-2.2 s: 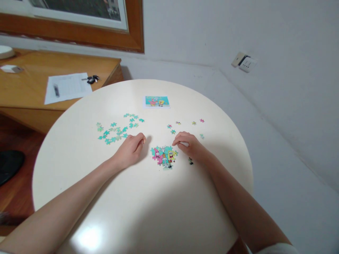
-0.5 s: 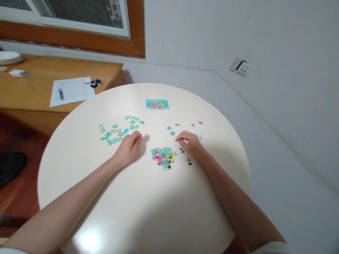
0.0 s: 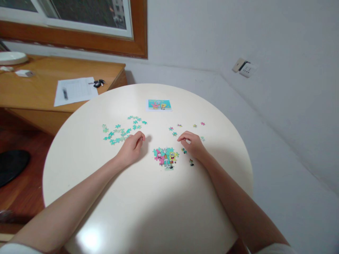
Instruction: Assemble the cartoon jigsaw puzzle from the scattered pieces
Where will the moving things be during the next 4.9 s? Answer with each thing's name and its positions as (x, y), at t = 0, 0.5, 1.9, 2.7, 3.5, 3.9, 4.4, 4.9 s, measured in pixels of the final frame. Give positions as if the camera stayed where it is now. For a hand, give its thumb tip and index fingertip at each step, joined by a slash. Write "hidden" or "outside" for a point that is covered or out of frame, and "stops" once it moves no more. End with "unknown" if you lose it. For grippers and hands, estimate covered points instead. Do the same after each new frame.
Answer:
left hand: (141, 141)/(143, 143) (152, 146)/(153, 146) (154, 152)/(153, 151) (153, 150)/(152, 152) (151, 149)/(152, 152) (154, 153)/(152, 152) stops
right hand: (182, 140)/(178, 143) (182, 140)/(178, 142) (181, 140)/(177, 143) (168, 151)/(168, 149) stops

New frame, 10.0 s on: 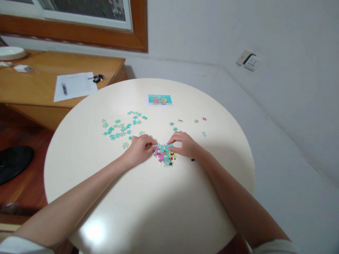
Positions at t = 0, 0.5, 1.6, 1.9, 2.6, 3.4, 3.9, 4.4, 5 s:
pink and white jigsaw piece: (155, 146) (155, 146) (157, 145) (157, 144) (156, 143) (153, 138) (149, 137) hidden hidden
left hand: (155, 147)/(157, 148) (154, 147)/(157, 148) (155, 147)/(155, 149) (155, 148)/(155, 147) (155, 146)/(156, 147) (155, 138)/(156, 140) (148, 140)/(152, 141) (158, 146)/(159, 145) (159, 149)/(158, 145)
right hand: (167, 148)/(169, 147) (168, 148)/(169, 147) (168, 147)/(169, 147) (167, 146)/(168, 145) (159, 152)/(159, 153) (160, 152)/(157, 151) (161, 153)/(161, 146) (163, 152)/(162, 146) (162, 153)/(164, 147)

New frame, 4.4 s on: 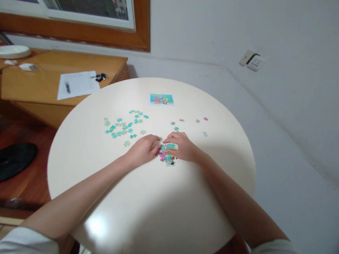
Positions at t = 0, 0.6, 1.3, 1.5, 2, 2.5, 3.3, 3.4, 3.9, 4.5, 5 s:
teal and white jigsaw piece: hidden hidden hidden hidden (151, 133) (147, 137) (148, 138) (148, 137) (150, 137) (147, 140) (149, 141)
pink and white jigsaw piece: hidden hidden (161, 145) (160, 143) (154, 132) (151, 133) (152, 135) (152, 135) (152, 135) (152, 134) (158, 140)
left hand: (158, 145)/(160, 144) (160, 148)/(159, 144) (160, 145)/(159, 146) (161, 143)/(157, 144) (152, 131)/(152, 130) (150, 132)/(149, 130) (151, 134)/(151, 130) (151, 134)/(152, 130) (151, 135)/(153, 129) (155, 131)/(154, 134) (164, 137)/(158, 141)
right hand: (164, 151)/(162, 145) (163, 152)/(165, 146) (164, 146)/(164, 145) (164, 146)/(164, 144) (172, 141)/(171, 140) (170, 155)/(166, 137) (171, 142)/(169, 137) (172, 141)/(170, 137) stops

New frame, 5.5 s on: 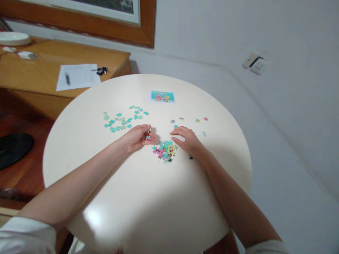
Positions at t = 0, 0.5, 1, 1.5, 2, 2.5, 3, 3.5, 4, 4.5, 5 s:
teal and white jigsaw piece: (148, 138) (153, 139) (159, 134) (162, 137) (158, 145) (159, 146) (159, 146) (159, 146) (160, 145) hidden hidden
left hand: (152, 127)/(151, 129) (154, 129)/(155, 130) (153, 128)/(154, 128) (161, 136)/(159, 140) (156, 138)/(152, 144) (156, 142)/(152, 148) (157, 141)/(153, 148) (157, 142)/(154, 147) (157, 143)/(154, 147) (157, 146)/(163, 144) (159, 145)/(161, 140)
right hand: (172, 138)/(170, 136) (158, 140)/(155, 138) (162, 135)/(160, 140) (164, 134)/(166, 141) (166, 144)/(163, 145) (167, 144)/(162, 146) (166, 144)/(162, 146) (167, 144)/(162, 146) (168, 141)/(164, 144) (180, 133)/(174, 134) (183, 131)/(178, 131)

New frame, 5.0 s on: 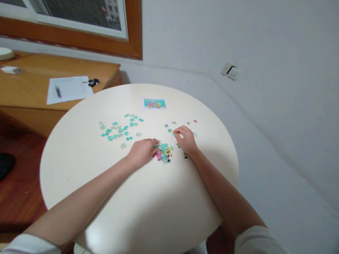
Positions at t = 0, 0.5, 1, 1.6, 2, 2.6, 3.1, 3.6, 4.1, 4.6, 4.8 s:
right hand: (177, 133)/(172, 134) (176, 134)/(172, 135) (181, 132)/(176, 132) (164, 141)/(163, 140) (161, 149)/(161, 145) stops

